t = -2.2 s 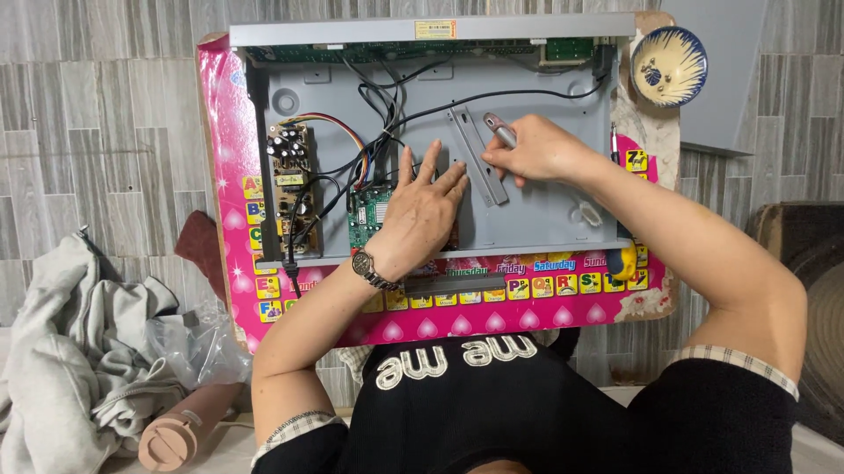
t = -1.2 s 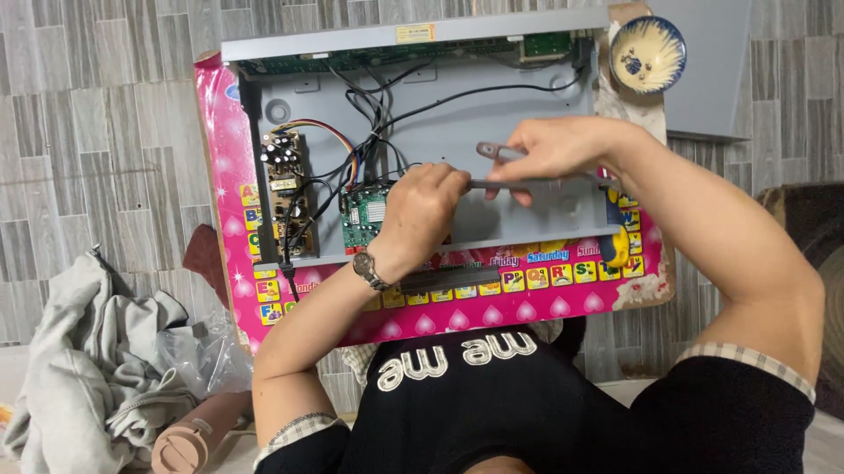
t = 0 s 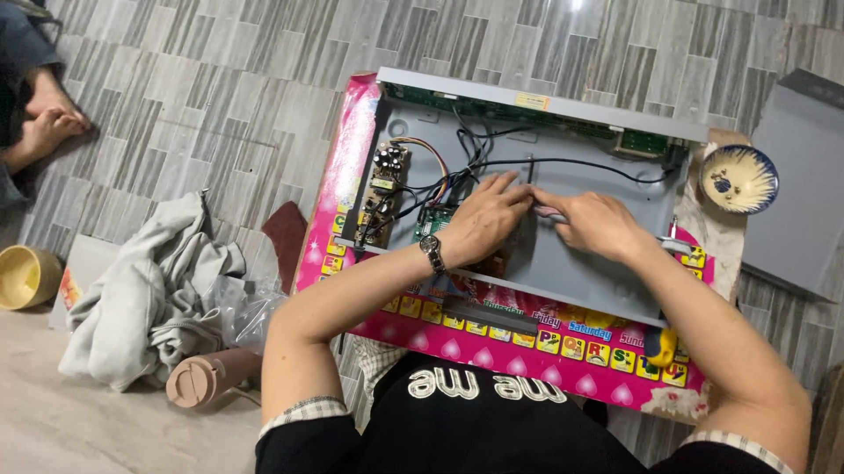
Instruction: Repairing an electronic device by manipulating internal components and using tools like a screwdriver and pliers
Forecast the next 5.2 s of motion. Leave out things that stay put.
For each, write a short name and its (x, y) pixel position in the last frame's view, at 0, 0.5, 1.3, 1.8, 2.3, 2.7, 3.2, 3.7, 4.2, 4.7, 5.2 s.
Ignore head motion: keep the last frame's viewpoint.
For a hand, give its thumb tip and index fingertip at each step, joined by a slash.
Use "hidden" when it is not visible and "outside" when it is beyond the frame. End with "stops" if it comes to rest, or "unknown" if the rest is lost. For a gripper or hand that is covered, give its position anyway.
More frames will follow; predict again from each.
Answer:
grey metal bracket: (527, 200) (532, 198) (525, 191) (524, 194) (527, 191) (523, 201) (517, 190) (516, 192) (512, 192) (534, 194) (557, 212)
left hand: (522, 212)/(528, 204) (508, 216)/(530, 204) (498, 207)/(524, 185) (502, 207)/(526, 184) (514, 198)/(513, 188) (505, 190)/(497, 187) (512, 191)/(504, 188) (500, 185)/(497, 184) (500, 188)/(497, 189) (518, 203)/(517, 192) (496, 200)/(504, 195)
right hand: (561, 225)/(533, 193) (562, 231)/(537, 194) (557, 226)/(534, 184) (557, 228)/(534, 189) (562, 223)/(538, 186) (553, 230)/(532, 193) (551, 221)/(531, 187) (553, 220)/(526, 187) (552, 223)/(524, 191) (566, 217)/(550, 178) (560, 231)/(569, 231)

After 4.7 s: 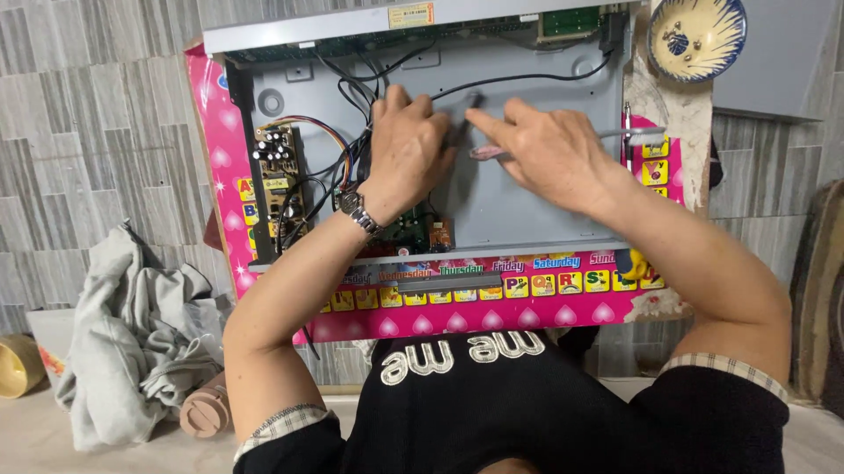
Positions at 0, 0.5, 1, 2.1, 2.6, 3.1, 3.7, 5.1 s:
pink and grey toothbrush: (567, 144) (553, 157) (525, 166) (516, 161) stops
grey metal bracket: (462, 132) (496, 140) (470, 146) (459, 140) stops
left hand: (447, 147)/(440, 136) (418, 156)/(425, 147) (431, 189)/(460, 181) (432, 190)/(447, 174) (435, 195)/(430, 191) (435, 194)/(436, 182) stops
right hand: (508, 149)/(475, 106) (505, 165)/(518, 157) (476, 153)/(486, 184) (465, 145)/(469, 159) (460, 141)/(474, 171) stops

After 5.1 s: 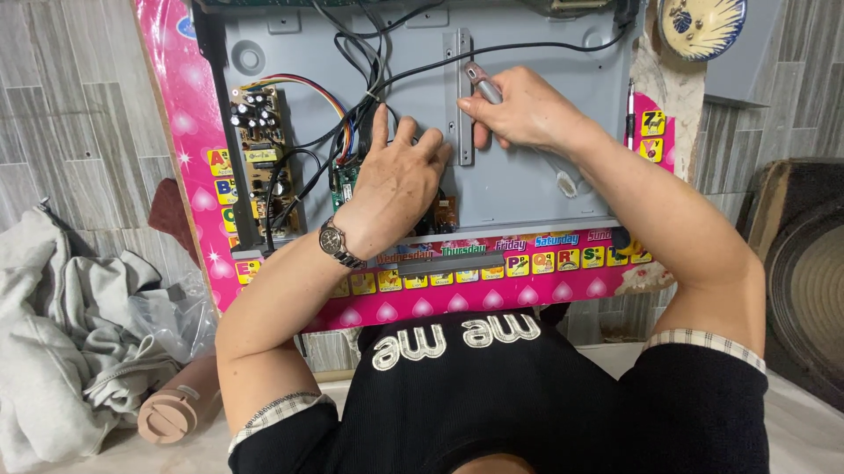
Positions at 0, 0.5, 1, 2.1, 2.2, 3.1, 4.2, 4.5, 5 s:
pink and grey toothbrush: (521, 129) (522, 130) (551, 128) (636, 258) (627, 231) (531, 124) (521, 108) stops
grey metal bracket: (463, 97) (464, 99) (500, 130) (591, 160) stops
grey metal bracket: (452, 265) (452, 265) (452, 265) (537, 201) (544, 186) (461, 116) (455, 100) stops
left hand: (435, 166)/(438, 153) (436, 167)/(439, 152) (437, 179)/(458, 151) (521, 256)/(510, 259) (535, 250)/(522, 248) (438, 186)/(447, 146) (490, 214)/(447, 141) (479, 200)/(434, 190) (474, 201)/(434, 182)
right hand: (464, 105)/(479, 137) (465, 106)/(481, 138) (504, 137)/(521, 157) (572, 260)/(569, 214) (560, 220)/(566, 212) (468, 94)/(471, 103) (466, 79)/(470, 94) (468, 79)/(473, 89) (469, 77)/(474, 88)

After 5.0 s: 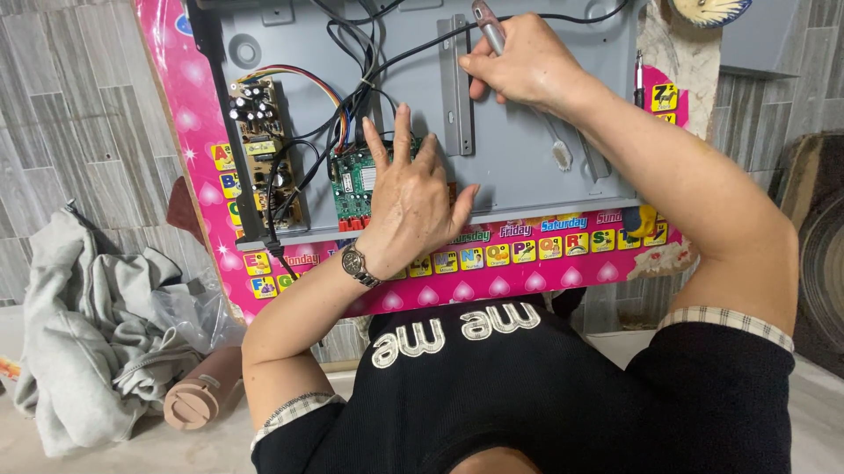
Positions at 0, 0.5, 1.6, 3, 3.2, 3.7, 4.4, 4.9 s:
pink and grey toothbrush: (524, 87) (522, 85) (522, 87) (520, 89) (520, 90) (518, 91) (540, 91) (733, 126)
left hand: (475, 188)/(436, 171) (476, 187)/(437, 168) (489, 197)/(449, 138) (487, 196)/(446, 139) (486, 196)/(445, 142) (485, 194)/(445, 140) stops
right hand: (467, 63)/(473, 73) (466, 57)/(472, 70) (464, 60)/(472, 71) (463, 60)/(472, 74) (463, 62)/(470, 71) (462, 61)/(471, 72) (479, 55)/(481, 71) (757, 42)/(728, 34)

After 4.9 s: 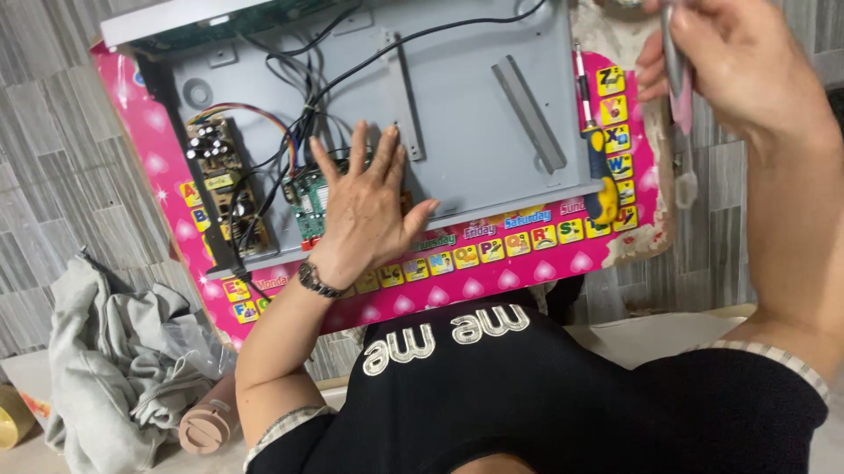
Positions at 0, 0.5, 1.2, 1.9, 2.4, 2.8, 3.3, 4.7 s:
pink and grey toothbrush: (679, 99) (500, 262) stops
blue and yellow screwdriver: (595, 147) (595, 147) (593, 141) (664, 182) (513, 153) (451, 130) (443, 114) (391, 138)
left hand: (435, 198)/(400, 147) (436, 197)/(400, 141) (434, 200)/(399, 150) (426, 207)/(390, 155) (437, 209)/(396, 155) (442, 210)/(395, 156) (441, 209)/(395, 155) (436, 219)/(391, 162)
right hand: (677, 14)/(649, 11) (485, 275)/(465, 253) (628, 202)/(596, 198) (663, 229)/(702, 213) (545, 178)/(562, 116) (468, 149)/(470, 80) (457, 133)/(457, 64) (399, 151)/(365, 113)

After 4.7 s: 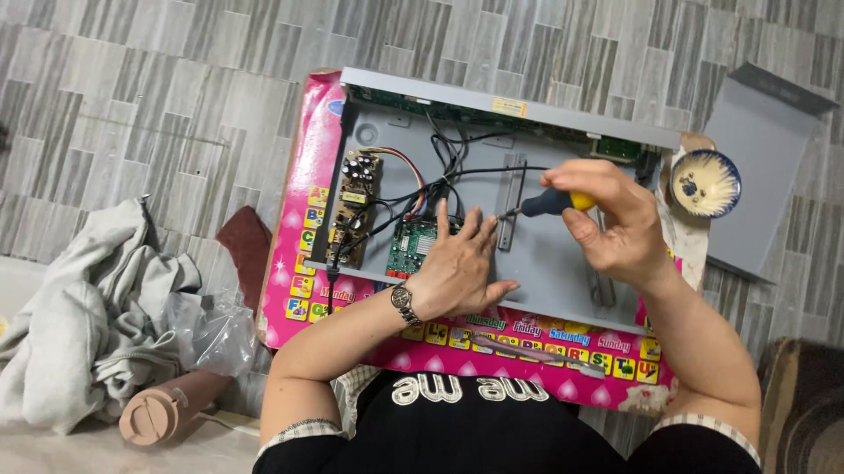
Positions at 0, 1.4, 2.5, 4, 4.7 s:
blue and yellow screwdriver: (554, 201) (552, 220) (561, 226) (577, 217) (573, 214)
left hand: (515, 285)/(489, 232) (516, 287)/(487, 253) (528, 276)/(497, 233) (532, 277)/(502, 229) (529, 275)/(500, 227)
right hand: (563, 209)/(555, 179) (572, 228)/(577, 197) (563, 240)/(546, 208) (582, 229)/(561, 201) (566, 244)/(563, 194)

